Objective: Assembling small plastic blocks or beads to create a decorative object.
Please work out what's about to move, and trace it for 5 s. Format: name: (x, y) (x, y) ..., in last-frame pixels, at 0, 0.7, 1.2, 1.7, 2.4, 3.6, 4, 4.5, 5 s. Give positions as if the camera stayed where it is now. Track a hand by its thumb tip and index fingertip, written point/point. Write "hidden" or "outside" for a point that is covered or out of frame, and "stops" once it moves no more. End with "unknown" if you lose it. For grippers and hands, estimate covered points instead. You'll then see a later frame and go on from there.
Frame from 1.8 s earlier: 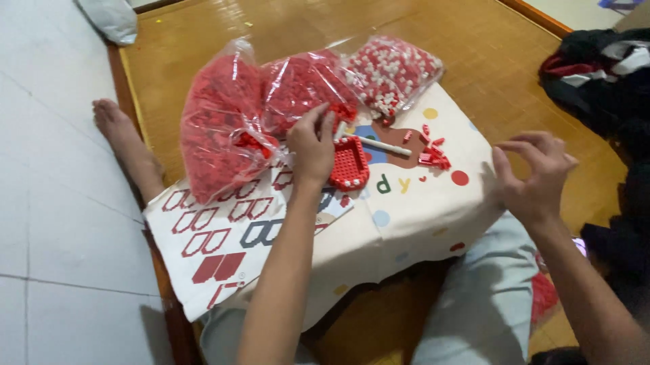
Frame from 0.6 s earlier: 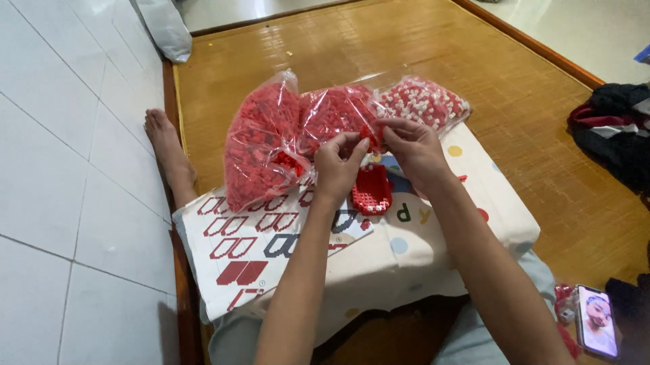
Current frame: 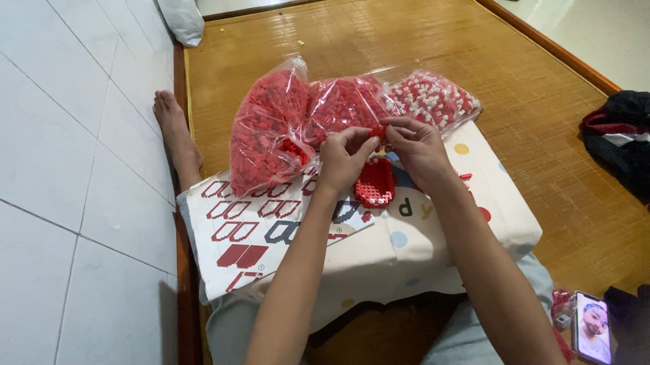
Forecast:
right hand: (384, 128)/(379, 120) (384, 131)/(380, 126) (383, 134)/(381, 127) (381, 135)/(381, 126) (381, 136)/(379, 128) (381, 136)/(379, 127) (382, 137)/(380, 127) (383, 138)/(381, 129) (384, 139)/(381, 137)

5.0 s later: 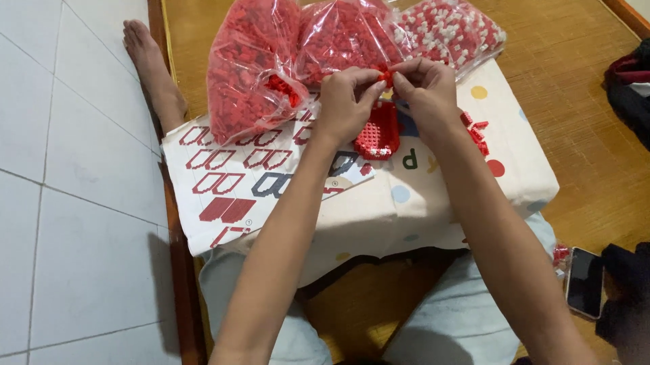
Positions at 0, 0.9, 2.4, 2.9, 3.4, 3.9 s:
small red block assembly: (386, 78) (387, 80) (388, 83) (388, 82) (391, 72) (387, 61)
left hand: (385, 84)/(385, 73) (388, 86)/(390, 78) (386, 90)/(391, 81) (386, 90)/(390, 81) (388, 79)/(386, 67) (386, 61)/(379, 50)
right hand: (392, 76)/(388, 73) (394, 75)/(390, 75) (395, 80)/(390, 76) (395, 78)/(390, 75) (438, 69)/(437, 70) (450, 82)/(452, 78)

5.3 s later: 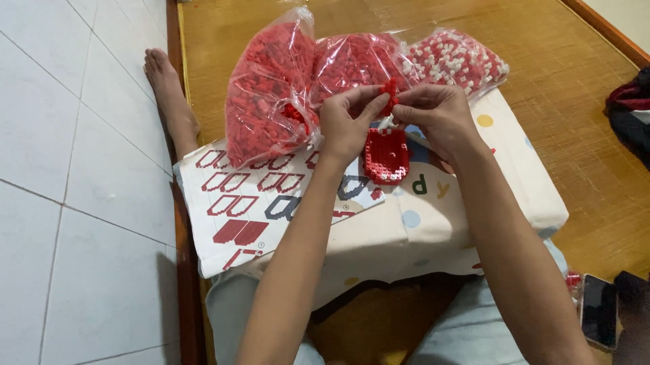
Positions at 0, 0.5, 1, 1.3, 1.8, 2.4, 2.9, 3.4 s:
right hand: (392, 110)/(396, 98) (392, 103)/(395, 84) (388, 105)/(397, 79) (389, 105)/(397, 79) (390, 102)/(399, 85) stops

